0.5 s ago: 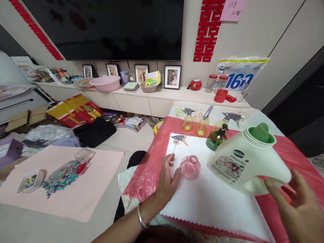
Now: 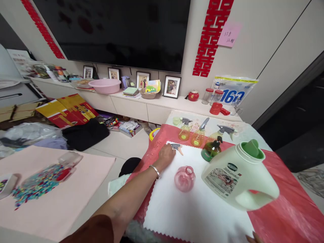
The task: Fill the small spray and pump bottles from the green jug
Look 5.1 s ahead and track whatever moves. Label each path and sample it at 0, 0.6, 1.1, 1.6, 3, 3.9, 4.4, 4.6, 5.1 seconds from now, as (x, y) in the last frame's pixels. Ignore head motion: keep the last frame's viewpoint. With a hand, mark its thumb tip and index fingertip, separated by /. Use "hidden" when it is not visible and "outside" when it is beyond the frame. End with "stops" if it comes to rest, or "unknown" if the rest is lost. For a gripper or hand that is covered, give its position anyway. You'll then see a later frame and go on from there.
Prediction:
clear pink bottle: (185, 179) (185, 179) (185, 179) (183, 171) (182, 184) (181, 183) (184, 187) (185, 184) (182, 181)
grey and peach trigger spray head: (176, 147) (182, 202) (287, 241) outside (192, 170) (190, 170) stops
left hand: (175, 150)/(174, 149) (178, 203)/(185, 194) (185, 196)/(179, 168) (189, 181)/(184, 162) (192, 200)/(191, 175) (195, 198)/(192, 177) (191, 190)/(186, 171) (195, 180)/(188, 171) (191, 177)/(189, 172)

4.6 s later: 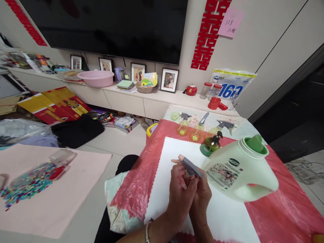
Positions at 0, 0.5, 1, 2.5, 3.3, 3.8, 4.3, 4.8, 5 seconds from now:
left hand: (197, 177)/(189, 167) (193, 174)/(190, 169) (190, 175)/(191, 169) (189, 172)/(189, 170) (192, 172)/(191, 171) (189, 173)/(189, 169) (187, 171)/(189, 170) stops
right hand: (187, 175)/(189, 170) (195, 177)/(188, 165) stops

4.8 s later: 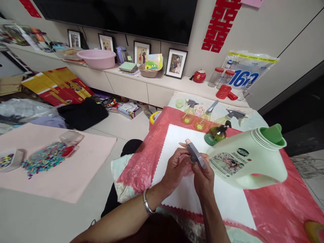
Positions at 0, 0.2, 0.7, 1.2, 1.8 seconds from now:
grey and peach trigger spray head: (195, 154) (195, 154) (195, 154) (195, 155) (214, 150)
left hand: (192, 156)/(193, 156) (190, 156)/(193, 157) (189, 155)/(190, 156) (186, 153)/(187, 151) (182, 175)/(191, 155)
right hand: (192, 163)/(191, 157) (189, 163)/(192, 157) (190, 163)/(192, 157) (187, 162)/(191, 157) (206, 160)/(210, 148)

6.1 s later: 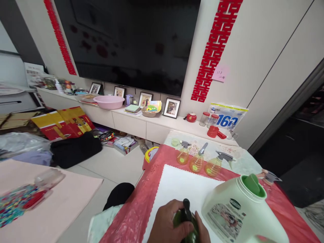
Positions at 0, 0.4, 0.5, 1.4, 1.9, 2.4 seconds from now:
dark green bottle: (184, 224) (182, 225) (182, 224) (183, 224) (180, 214) (179, 214)
black pump spray head: (187, 207) (185, 207) (186, 207) (192, 214) (190, 203) (187, 198)
left hand: (190, 225)/(188, 214) (185, 224)/(185, 211) (188, 223)/(186, 211) outside/(182, 207) (189, 239)/(182, 198) (186, 238)/(179, 197)

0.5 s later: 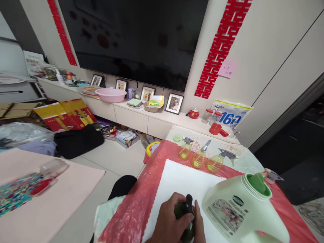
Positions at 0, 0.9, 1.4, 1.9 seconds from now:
dark green bottle: (185, 219) (185, 218) (182, 208) (180, 208)
black pump spray head: (189, 202) (194, 210) (192, 199) (189, 194)
left hand: (191, 218)/(189, 207) outside/(184, 202) (190, 232)/(184, 193) (187, 232)/(181, 192)
right hand: (181, 218)/(187, 200) (188, 210)/(196, 197) (188, 205)/(192, 187) (187, 204)/(190, 188)

